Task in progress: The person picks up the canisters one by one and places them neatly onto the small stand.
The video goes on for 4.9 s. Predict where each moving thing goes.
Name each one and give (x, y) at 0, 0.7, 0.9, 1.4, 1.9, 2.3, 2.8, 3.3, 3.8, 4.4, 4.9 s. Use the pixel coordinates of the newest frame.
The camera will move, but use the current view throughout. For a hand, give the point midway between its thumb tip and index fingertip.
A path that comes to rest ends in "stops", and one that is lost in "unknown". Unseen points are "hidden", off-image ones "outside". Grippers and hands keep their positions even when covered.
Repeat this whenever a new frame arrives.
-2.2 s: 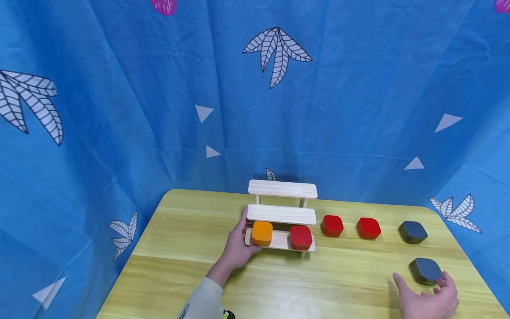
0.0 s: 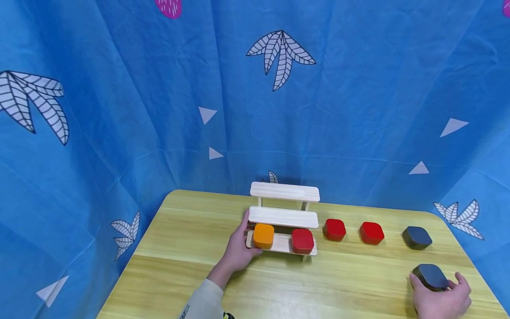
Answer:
dark gray canister: (430, 276) (431, 278) (432, 278) (429, 274) (428, 268) (426, 265) (421, 260) (416, 254) (407, 251) (396, 248) (390, 244)
right hand: (435, 276) (438, 277) (438, 277) (435, 272) (435, 262) (433, 259) (429, 254) (423, 249) (414, 246) (403, 243) (398, 240)

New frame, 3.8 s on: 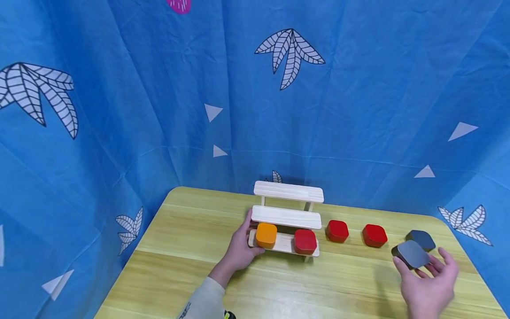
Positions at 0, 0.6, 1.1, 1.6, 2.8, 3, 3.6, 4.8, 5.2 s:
dark gray canister: (411, 254) (400, 251) (394, 247) (383, 244) (361, 235) (357, 233) (347, 228) (328, 225) (322, 225)
right hand: (418, 249) (407, 246) (402, 243) (389, 239) (366, 231) (363, 229) (353, 222) (334, 220) (328, 220)

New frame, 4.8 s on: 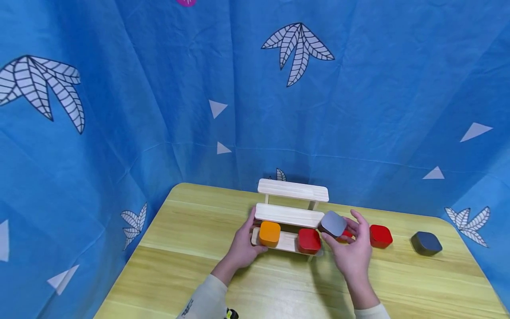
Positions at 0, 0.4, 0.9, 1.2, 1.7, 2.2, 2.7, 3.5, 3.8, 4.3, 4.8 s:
dark gray canister: (332, 225) (326, 225) (320, 222) (317, 220) (310, 218) (303, 217) (298, 215) (289, 214) (286, 212) (283, 211) (279, 209)
right hand: (339, 221) (333, 220) (326, 217) (321, 216) (314, 215) (308, 213) (302, 211) (293, 209) (291, 208) (288, 206) (284, 205)

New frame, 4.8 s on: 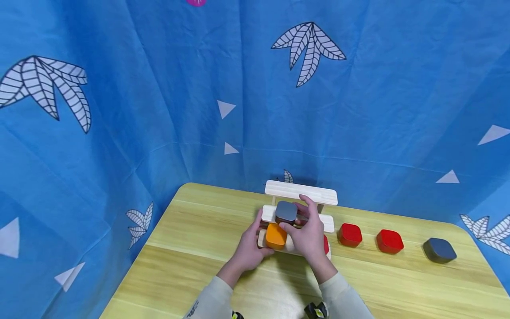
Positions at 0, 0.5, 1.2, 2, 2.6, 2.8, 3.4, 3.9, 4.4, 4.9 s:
right hand: (291, 208) (288, 207) (285, 206) (284, 206) (289, 208) (291, 208) (301, 209) (308, 211) (316, 212) (323, 213)

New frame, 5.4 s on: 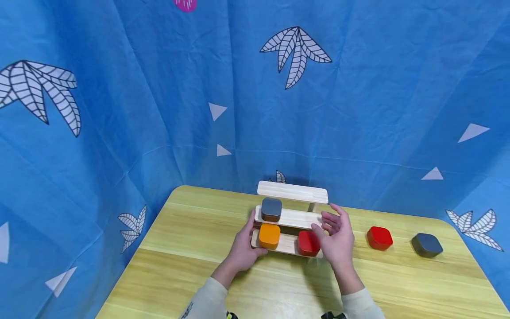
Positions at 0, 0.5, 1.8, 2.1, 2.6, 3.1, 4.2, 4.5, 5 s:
right hand: (322, 214) (330, 216) (340, 225) stops

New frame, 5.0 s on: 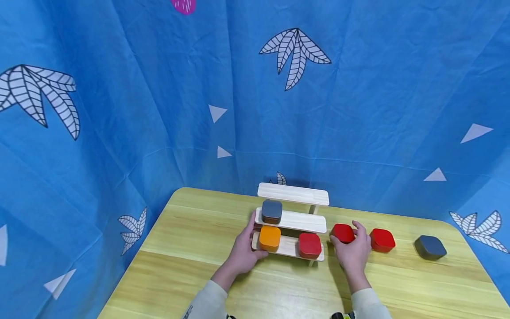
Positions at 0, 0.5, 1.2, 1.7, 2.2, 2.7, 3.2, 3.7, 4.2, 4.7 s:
red canister: (343, 234) (344, 230) (343, 223) (340, 222) (335, 222) (330, 221) (325, 220) (318, 219) (313, 218) (312, 218)
right hand: (344, 228) (345, 223) (346, 217) (343, 216) (339, 215) (333, 214) (327, 214) (318, 213) (313, 212) (313, 212)

